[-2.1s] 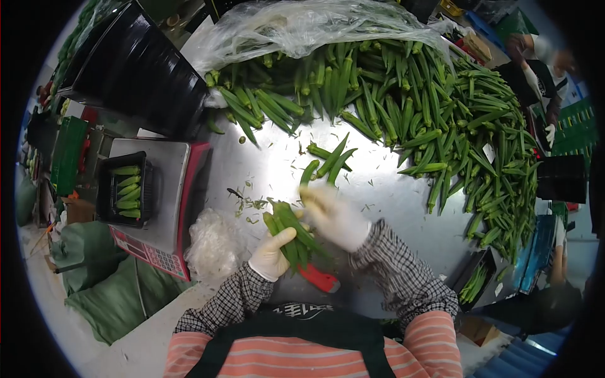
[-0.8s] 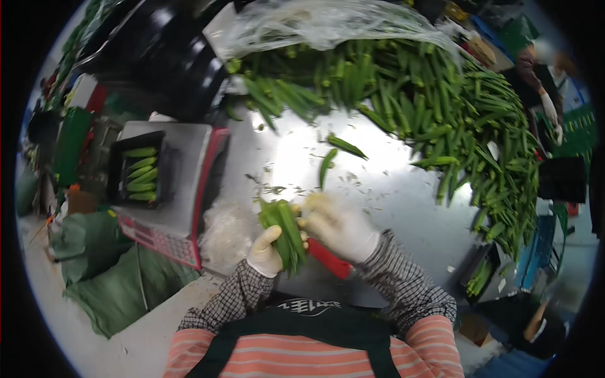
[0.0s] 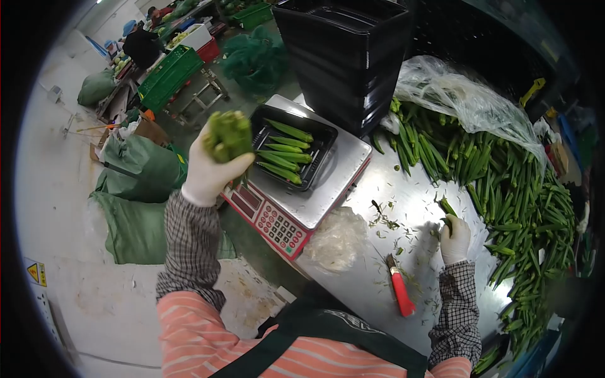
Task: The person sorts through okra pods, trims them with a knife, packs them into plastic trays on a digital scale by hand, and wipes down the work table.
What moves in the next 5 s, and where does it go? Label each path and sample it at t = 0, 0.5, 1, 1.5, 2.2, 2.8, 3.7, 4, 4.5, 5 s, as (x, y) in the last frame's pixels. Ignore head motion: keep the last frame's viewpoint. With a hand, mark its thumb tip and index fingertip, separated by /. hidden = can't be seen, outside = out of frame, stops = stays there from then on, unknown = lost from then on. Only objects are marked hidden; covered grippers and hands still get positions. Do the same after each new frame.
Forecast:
bunch of okra pods: (228, 138) (287, 147) stops
curved okra pod: (445, 222) (450, 227) (438, 211) (442, 230) hidden hidden (438, 298) hidden hidden hidden
pointed okra pod: (446, 207) (446, 207) (446, 207) (446, 207) (446, 207) (446, 207) (446, 207) (446, 207) (449, 210) (363, 252)
long okra pod: hidden (280, 141) (280, 141) (289, 131) (191, 169) (208, 199) (419, 311) hidden hidden hidden
left hand: (249, 157)/(236, 117) (244, 131)/(249, 92) (215, 140)/(215, 125) (285, 141)/(282, 128) (188, 180)/(184, 168) (206, 208)/(205, 198) (410, 320)/(423, 298) (402, 318)/(414, 306) (380, 278)/(387, 271) (378, 258)/(380, 254)
right hand: (446, 227)/(448, 218) (448, 231)/(450, 221) (434, 215)/(438, 206) (434, 232)/(438, 225) (272, 159)/(275, 146) (269, 160)/(274, 149) (427, 298)/(430, 294) (437, 371)/(447, 369) (456, 226)/(460, 218) (397, 289)/(407, 275)

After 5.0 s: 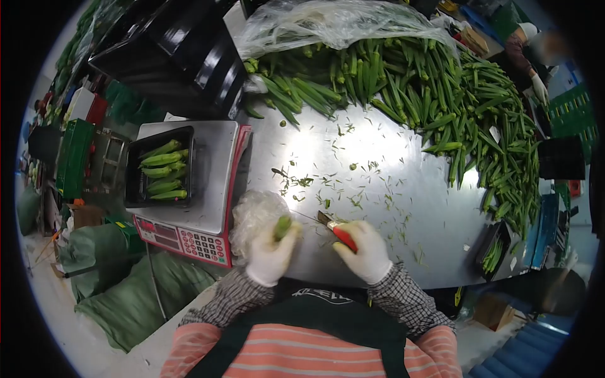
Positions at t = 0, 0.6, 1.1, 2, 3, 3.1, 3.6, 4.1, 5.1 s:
pointed okra pod: (282, 228) (278, 165) (448, 287) (401, 276) (370, 124) (403, 140) (456, 317) (333, 200) (282, 161)
red utility knife: (341, 235) (401, 248) (450, 327) (460, 319) (467, 294) (466, 298) (454, 356) (441, 268) (298, 257)
crumpled plastic wad: (257, 220) (269, 179) (436, 274) (397, 271) (371, 138) (401, 151) (444, 311) (340, 219) (284, 229)
left hand: (293, 229)/(295, 223) (283, 173)/(274, 155) (438, 290)/(451, 278) (406, 282)/(420, 278) (373, 134)/(378, 120) (403, 147)/(414, 136) (451, 316)/(462, 309) (339, 216)/(354, 194) (276, 156)/(301, 156)
right hand: (339, 246)/(341, 227) (404, 264)/(411, 250) (444, 336)/(455, 331) (452, 326)/(460, 322) (459, 302)/(465, 297) (457, 308)/(463, 302) (444, 360)/(448, 358) (434, 280)/(442, 270) (364, 223)/(363, 214)

